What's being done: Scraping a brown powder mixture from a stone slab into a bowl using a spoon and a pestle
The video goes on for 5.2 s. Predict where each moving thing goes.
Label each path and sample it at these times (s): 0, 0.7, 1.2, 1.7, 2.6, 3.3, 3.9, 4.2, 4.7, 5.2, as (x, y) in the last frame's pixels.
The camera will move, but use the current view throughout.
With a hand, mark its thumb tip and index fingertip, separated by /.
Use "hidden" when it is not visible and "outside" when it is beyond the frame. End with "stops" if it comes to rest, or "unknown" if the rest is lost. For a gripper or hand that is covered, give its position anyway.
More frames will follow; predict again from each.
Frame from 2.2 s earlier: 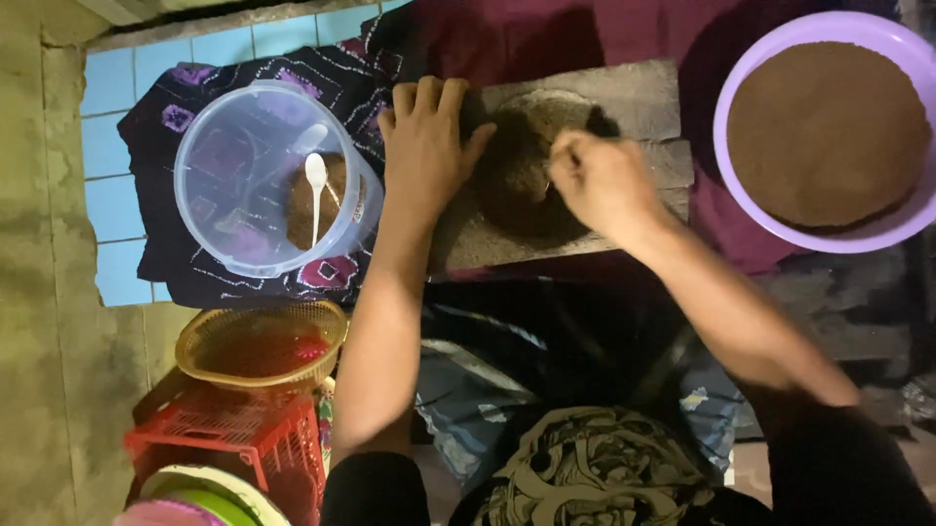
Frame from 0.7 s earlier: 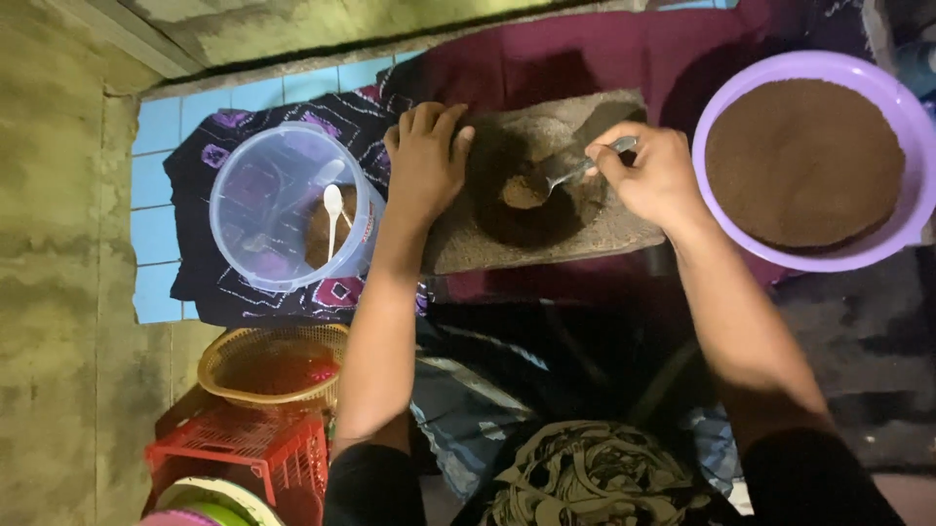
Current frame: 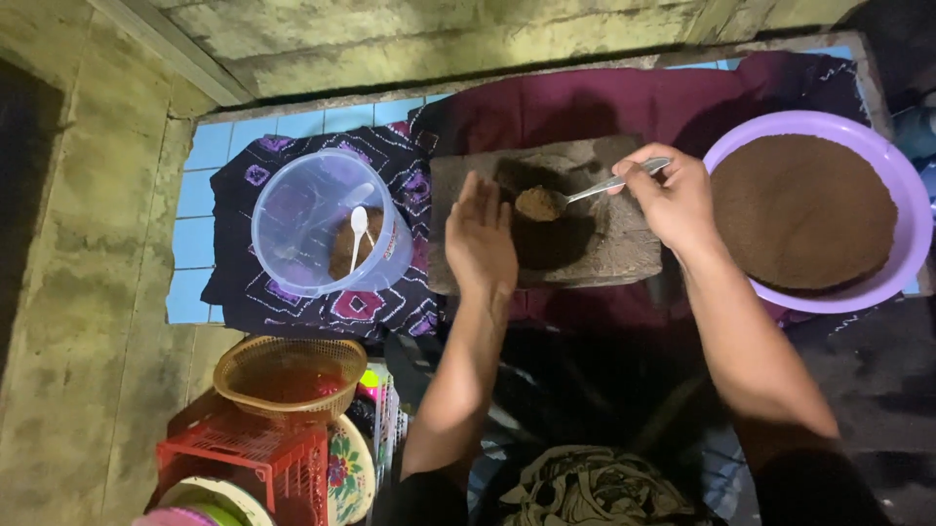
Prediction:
metal spoon: (588, 191) (662, 180) (876, 196) (851, 206) (895, 224) (867, 216) (862, 204) (859, 155) (569, 165) (567, 221)
purple plastic bowl of brown powder: (813, 212) (813, 212) (813, 212) (813, 212) (813, 208) (784, 207) stops
left hand: (454, 207)/(467, 176) (548, 182)/(592, 146) (723, 166)/(788, 144) (736, 181)/(743, 163) (693, 195)/(687, 177) (663, 206)/(653, 191) (742, 247)/(720, 200) (629, 185)/(630, 136) (485, 191)/(470, 145) (475, 198)/(466, 159)
right hand: (622, 167)/(614, 168) (701, 149)/(694, 156) outside/(930, 183) (896, 229)/(877, 226) outside/(927, 242) (918, 227)/(898, 232) (915, 212)/(893, 216) outside/(904, 168) (600, 168)/(580, 172) (583, 217)/(579, 224)

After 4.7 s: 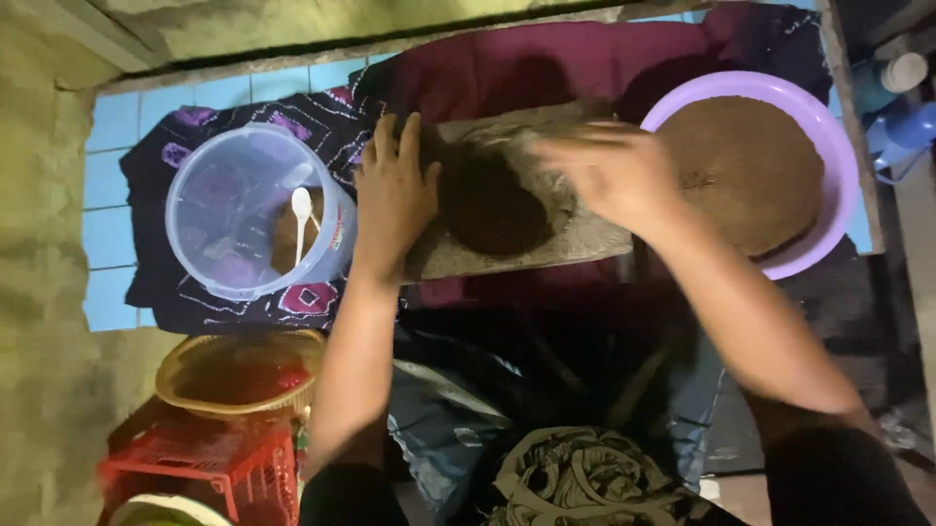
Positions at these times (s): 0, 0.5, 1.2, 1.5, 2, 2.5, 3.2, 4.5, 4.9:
metal spoon: (526, 142) (528, 201) (532, 194) (532, 180) (554, 144) (550, 147) (797, 135) (815, 195) (860, 171)
left hand: (436, 171)/(415, 118) (424, 180)/(410, 136) (425, 171)/(413, 125) (404, 145)/(403, 116) (416, 179)/(459, 141) (433, 172)/(482, 138) (626, 124)/(688, 100) (635, 190)/(642, 145) (631, 177)/(639, 145)
right hand: (562, 145)/(539, 150) (544, 197)/(540, 204) (564, 176)/(550, 184) (568, 156)/(551, 164) (594, 102)/(571, 115) (588, 104)/(567, 121) (870, 93)/(840, 114) (872, 190)/(844, 198) (913, 185)/(888, 174)

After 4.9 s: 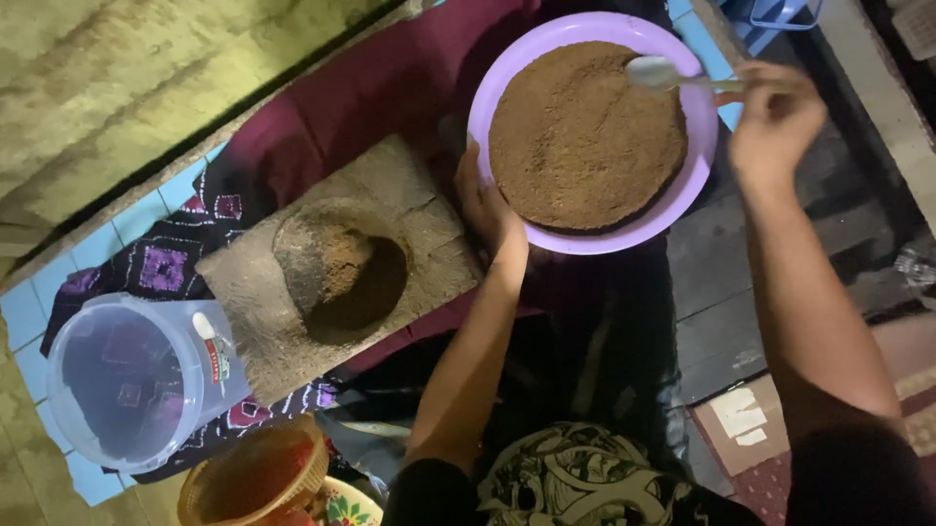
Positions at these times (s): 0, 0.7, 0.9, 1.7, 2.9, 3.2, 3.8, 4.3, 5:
metal spoon: (708, 82) (595, 118) (644, 159) (686, 122) hidden hidden (327, 272) (383, 281) (365, 247)
left hand: (486, 179)/(475, 146) (483, 183)/(476, 147) (482, 183)/(477, 145) (483, 189)/(474, 148) (164, 276)/(157, 259) (229, 267)/(211, 239) (253, 285)/(216, 253) (246, 292)/(213, 262) (235, 272)/(215, 244)
right hand: (764, 78)/(735, 75) (646, 81)/(626, 104) (692, 138)/(666, 157) (746, 112)/(723, 122) (491, 165)/(502, 148) (332, 251)/(312, 259) (344, 264)/(339, 277) (383, 265)/(385, 271) (386, 209)/(372, 227)

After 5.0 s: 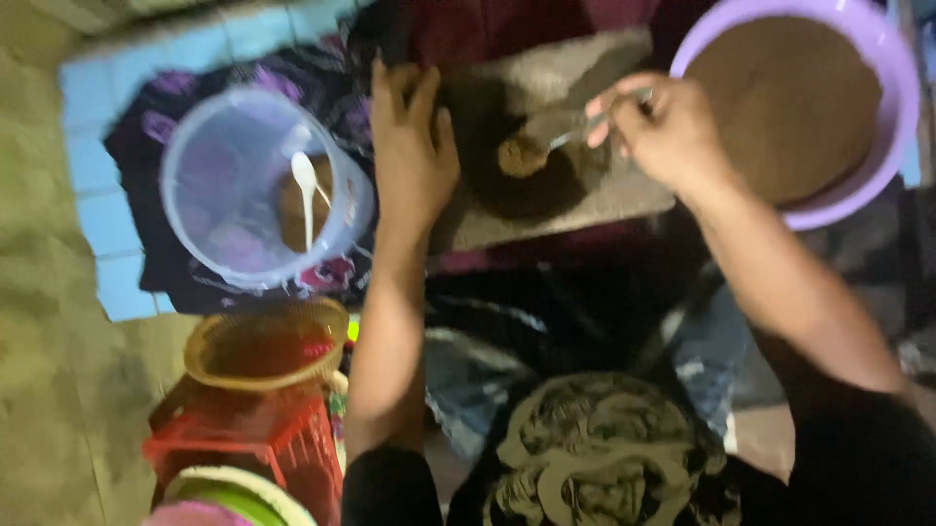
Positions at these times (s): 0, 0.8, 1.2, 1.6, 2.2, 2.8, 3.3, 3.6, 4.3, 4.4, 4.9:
metal spoon: (570, 134) (615, 99) (624, 106) (651, 93) outside (909, 172) (884, 123) (887, 171) (887, 153) (917, 124) (876, 128)
left hand: (436, 111)/(435, 72) (465, 123)/(502, 77) (475, 131)/(515, 83) (497, 115)/(545, 65) (723, 68)/(790, 28) (735, 99)/(729, 67) (692, 117)/(716, 71) (698, 121)/(721, 71) (694, 127)/(716, 74) (689, 129)/(720, 73) (687, 131)/(711, 75)
right hand: (618, 101)/(590, 115) (673, 55)/(644, 68) (671, 74)/(647, 83) (709, 55)/(682, 67) outside outside outside/(934, 111) outside/(925, 163) outside/(913, 147) outside (929, 133)/(900, 135)

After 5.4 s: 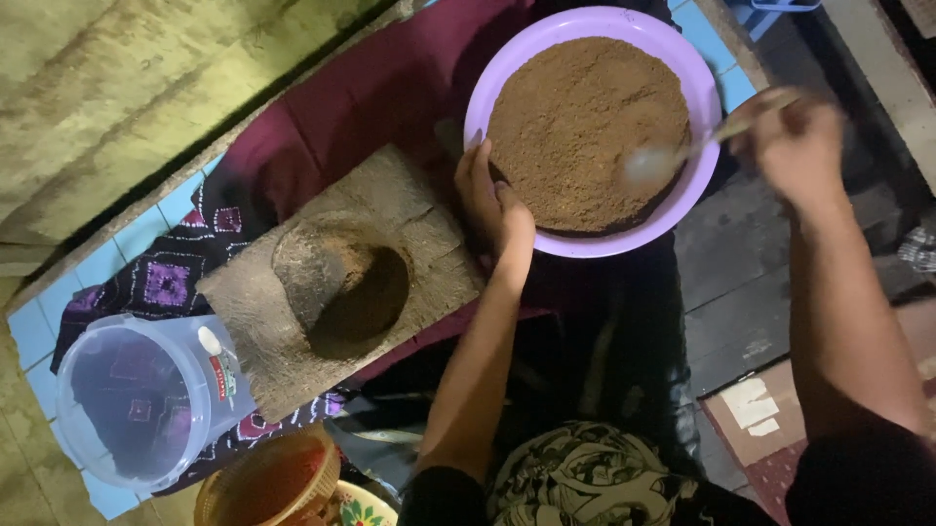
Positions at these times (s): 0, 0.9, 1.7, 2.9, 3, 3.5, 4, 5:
metal spoon: (702, 140) (630, 40) (655, 114) (360, 246) (339, 256) (372, 318) (366, 295) (387, 300)
left hand: (504, 196)/(487, 142) (500, 196)/(484, 144) (510, 189)/(490, 137) (291, 276)/(249, 251) (287, 279)/(244, 254) (289, 292)/(236, 272) stops
right hand: (761, 105)/(737, 123) (693, 14)/(657, 17) (701, 136)/(678, 132) (341, 270)/(335, 270) (374, 259)/(364, 267) (402, 330)/(391, 324) (410, 301)/(387, 317) (436, 294)/(402, 318)

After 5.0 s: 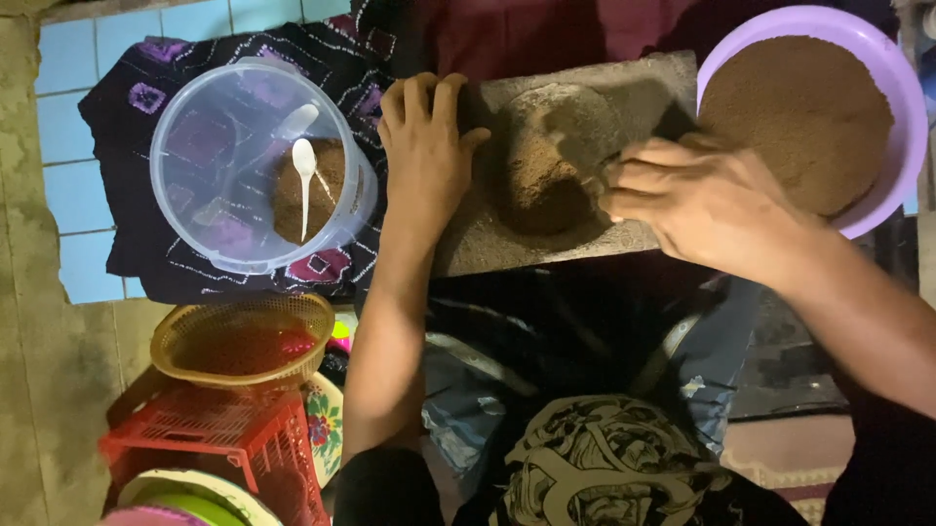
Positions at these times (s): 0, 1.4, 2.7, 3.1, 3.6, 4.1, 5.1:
metal spoon: (600, 184) (536, 202) (588, 155) (604, 121) (621, 120) (630, 126) (858, 76)
left hand: (482, 134)/(458, 83) (483, 139)/(460, 85) (483, 126)/(460, 72) (477, 111)/(463, 49) (421, 131)/(439, 80) (441, 128)/(470, 80) (642, 55)/(717, 17)
right hand: (663, 197)/(607, 208) (590, 231)/(545, 238) (626, 133)/(609, 138) (646, 99)/(630, 99) (665, 97)/(645, 97) (674, 97)/(657, 100) outside

